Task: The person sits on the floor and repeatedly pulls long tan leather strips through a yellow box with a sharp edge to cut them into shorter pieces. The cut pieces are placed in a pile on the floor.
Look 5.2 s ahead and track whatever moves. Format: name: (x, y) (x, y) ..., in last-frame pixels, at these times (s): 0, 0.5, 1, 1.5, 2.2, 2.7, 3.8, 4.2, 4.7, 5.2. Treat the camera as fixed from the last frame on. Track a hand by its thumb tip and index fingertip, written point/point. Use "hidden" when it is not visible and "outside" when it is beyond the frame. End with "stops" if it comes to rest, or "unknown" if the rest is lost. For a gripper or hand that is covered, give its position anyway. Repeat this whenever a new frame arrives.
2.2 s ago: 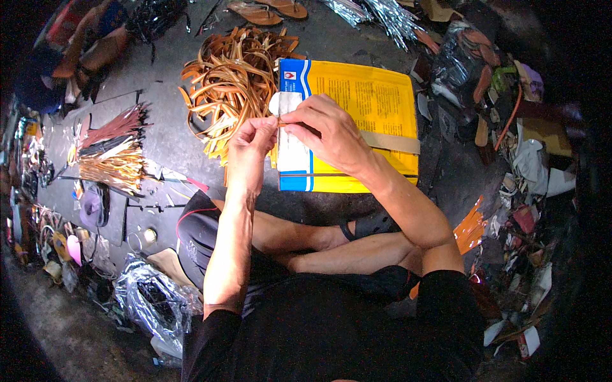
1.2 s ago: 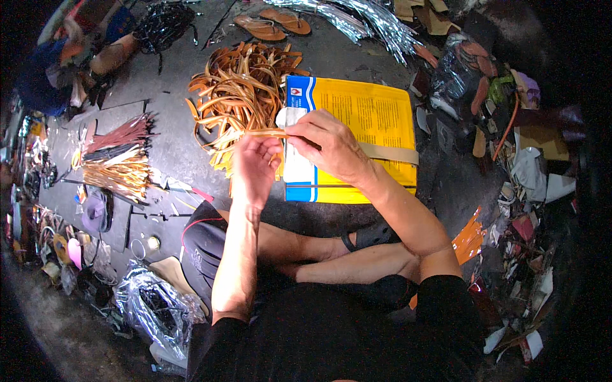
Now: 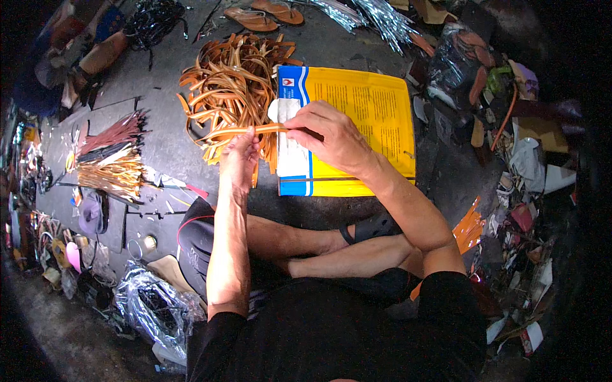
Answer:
narrow folded tan leather strap: (263, 129) (260, 128) (253, 129) (246, 131) hidden hidden hidden hidden hidden hidden
orange-tan leather strip: hidden hidden hidden hidden hidden (434, 231) (389, 173) (414, 189) (410, 188) (404, 185)
left hand: (249, 129)/(249, 133) (257, 127)/(261, 133) (243, 130)/(246, 136) (228, 135)/(230, 136) (191, 148)/(195, 136) (222, 159)/(223, 139) (423, 197)/(422, 190) (422, 225)/(439, 208) (411, 228)/(431, 207) (416, 219)/(415, 210)
right hand: (294, 136)/(295, 128) (294, 135)/(297, 128) (295, 134)/(299, 129) (295, 136)/(295, 130) (480, 218)/(478, 213) (449, 244)/(446, 247) (437, 202)/(435, 198) (433, 212)/(426, 206) (430, 214)/(421, 207) (423, 217)/(417, 213)

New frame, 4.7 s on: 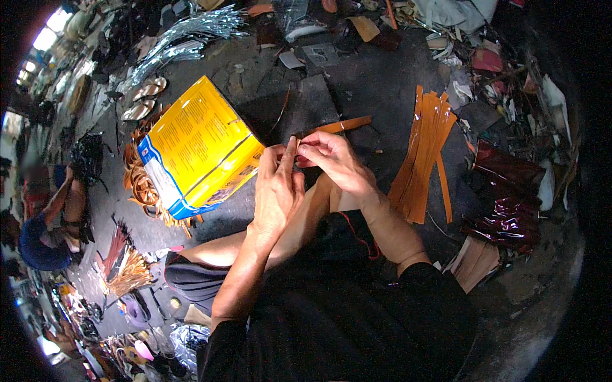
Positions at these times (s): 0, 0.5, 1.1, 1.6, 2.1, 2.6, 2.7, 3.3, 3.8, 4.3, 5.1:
orange-tan leather strip: (327, 129) (319, 131) (204, 180) (340, 38) (331, 86) stops
orange-tan leather strip: hidden hidden hidden hidden hidden (420, 139) (420, 138) (411, 80) (369, 97) (369, 100) (310, 124)
left hand: (292, 173)/(292, 140) (287, 162)/(284, 155) (128, 249)/(134, 246) (265, 23)/(253, 13) (267, 146)/(265, 133) (279, 165)/(279, 155) (282, 167)/(281, 157) (341, 147)/(339, 124) (321, 140)/(314, 126) (303, 164)/(309, 151) (307, 160)/(310, 156)
right hand: (302, 146)/(298, 147) (296, 155)/(292, 155) (460, 123)/(452, 118) (421, 46)/(410, 45) (419, 146)/(430, 146) (421, 142)/(429, 139) (422, 141)/(429, 138) (426, 79)/(421, 77) (379, 75)/(379, 71) (382, 72)/(382, 72) (316, 161)/(315, 157)

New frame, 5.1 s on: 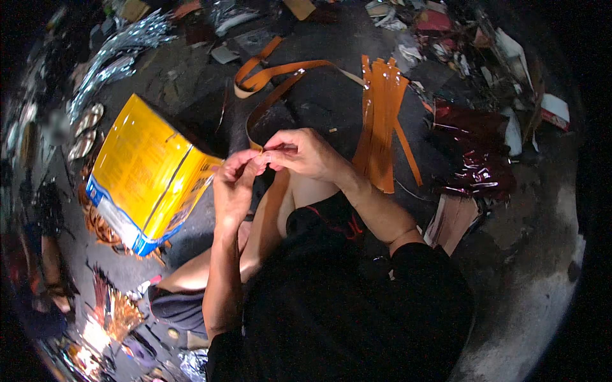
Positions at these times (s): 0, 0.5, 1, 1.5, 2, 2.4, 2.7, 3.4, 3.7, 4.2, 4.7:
orange-tan leather strip: (256, 117) (250, 149) (195, 244) (279, 29) (288, 52) stops
orange-tan leather strip: hidden hidden hidden hidden (378, 102) (363, 84) (354, 82) (238, 136) (290, 126) (263, 146) (245, 162)
left hand: (260, 159)/(262, 154) (222, 179)/(221, 179) (133, 276)/(134, 279) (184, 33)/(180, 17) (227, 147)/(227, 133) (237, 159)/(236, 146) (235, 165)/(238, 152) (207, 163)/(215, 159) (225, 174)/(231, 172) (240, 188)/(243, 184) (163, 253)/(166, 254)
right hand: (270, 158)/(268, 153) (273, 122)/(275, 122) (404, 61)/(396, 61) (379, 12)/(371, 14) (377, 101)/(383, 102) (359, 78)/(365, 79) (355, 78)/(356, 86) (266, 127)/(247, 113) (238, 164)/(238, 160) (246, 186)/(246, 179) (338, 86)/(329, 91)

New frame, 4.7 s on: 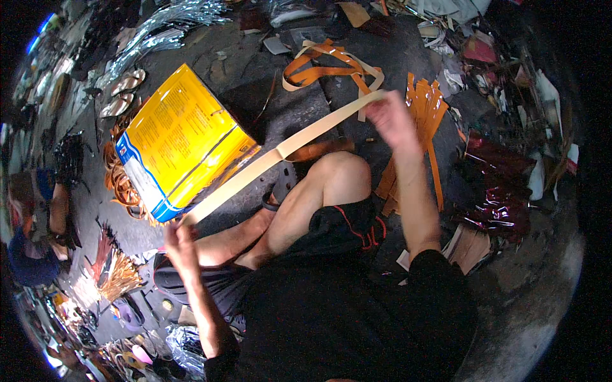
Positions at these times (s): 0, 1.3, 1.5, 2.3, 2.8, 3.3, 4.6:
orange-tan leather strip: (282, 152) (307, 74) (307, 74) (307, 74) (307, 74) (307, 74) hidden
orange-tan leather strip: hidden (376, 79) (331, 126) (294, 118) (288, 147) (234, 181) (351, 77)
left hand: (181, 224)/(184, 225) (273, 137)/(276, 126) (296, 132)/(280, 112) (277, 164)/(284, 163) (189, 229)/(188, 230) (201, 174)/(204, 177) (247, 194)/(248, 183)
right hand: (384, 96)/(375, 99) (388, 91)/(391, 91) (361, 112)/(361, 110) (287, 165)/(287, 160) (390, 82)/(383, 87) (421, 27)/(407, 24) (423, 129)/(431, 133)

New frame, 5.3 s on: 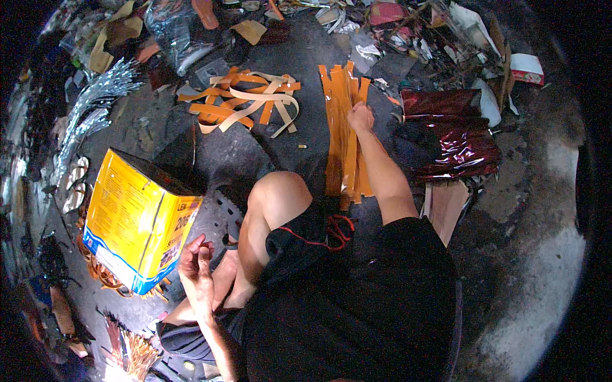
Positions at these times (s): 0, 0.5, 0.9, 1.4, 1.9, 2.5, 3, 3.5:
orange-tan leather strip: (354, 115) (227, 123) (225, 173) (233, 173) (209, 216) (165, 277) (184, 101) (213, 113)
orange-tan leather strip: hidden (222, 112) (220, 166) (236, 160) (223, 171) (223, 171) (251, 177) (238, 146)
left hand: (204, 250)/(202, 239) (194, 193)/(187, 178) (208, 194)/(208, 188) (214, 209)/(204, 199) (196, 236)/(183, 226) (140, 276)/(144, 277) (152, 141)/(139, 124) (249, 159)/(246, 149)
right hand: (347, 111)/(355, 108) (272, 121)/(266, 113) (241, 152)/(240, 145) (220, 206)/(219, 202) (231, 181)/(233, 185) (326, 36)/(311, 41) (271, 145)/(270, 135) (264, 117)/(266, 113)

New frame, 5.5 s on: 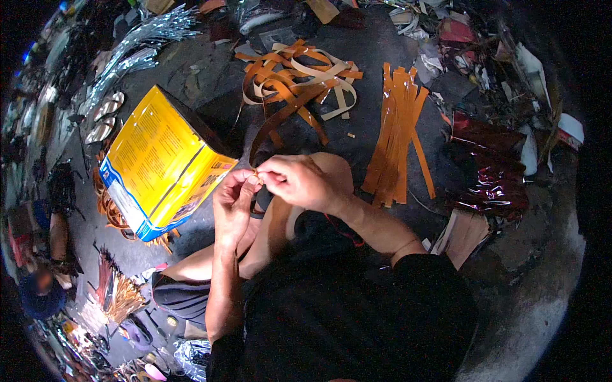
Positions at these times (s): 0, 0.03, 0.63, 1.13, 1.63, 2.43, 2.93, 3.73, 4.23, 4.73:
orange-tan leather strip: (266, 129) (268, 131) (272, 139) (194, 273) (329, 100) hidden hidden hidden hidden hidden
orange-tan leather strip: hidden hidden hidden hidden hidden (312, 96) (274, 122) (181, 257) (301, 85) (301, 85)
left hand: (256, 179)/(258, 174) (255, 181)/(257, 176) (240, 194)/(241, 192) (145, 265)/(144, 263) (202, 35)/(193, 11) (246, 134)/(263, 131) (252, 164)/(256, 160) (134, 277)/(141, 275) (200, 31)/(190, 10) (232, 154)/(230, 138)
right hand: (266, 179)/(263, 172) (265, 181)/(263, 174) (272, 178)/(272, 171) (403, 63)/(395, 64) (398, 50)/(396, 56) (341, 88)/(339, 90) (265, 158)/(268, 145) (408, 79)/(402, 81) (397, 26)/(387, 23) (408, 115)/(414, 116)

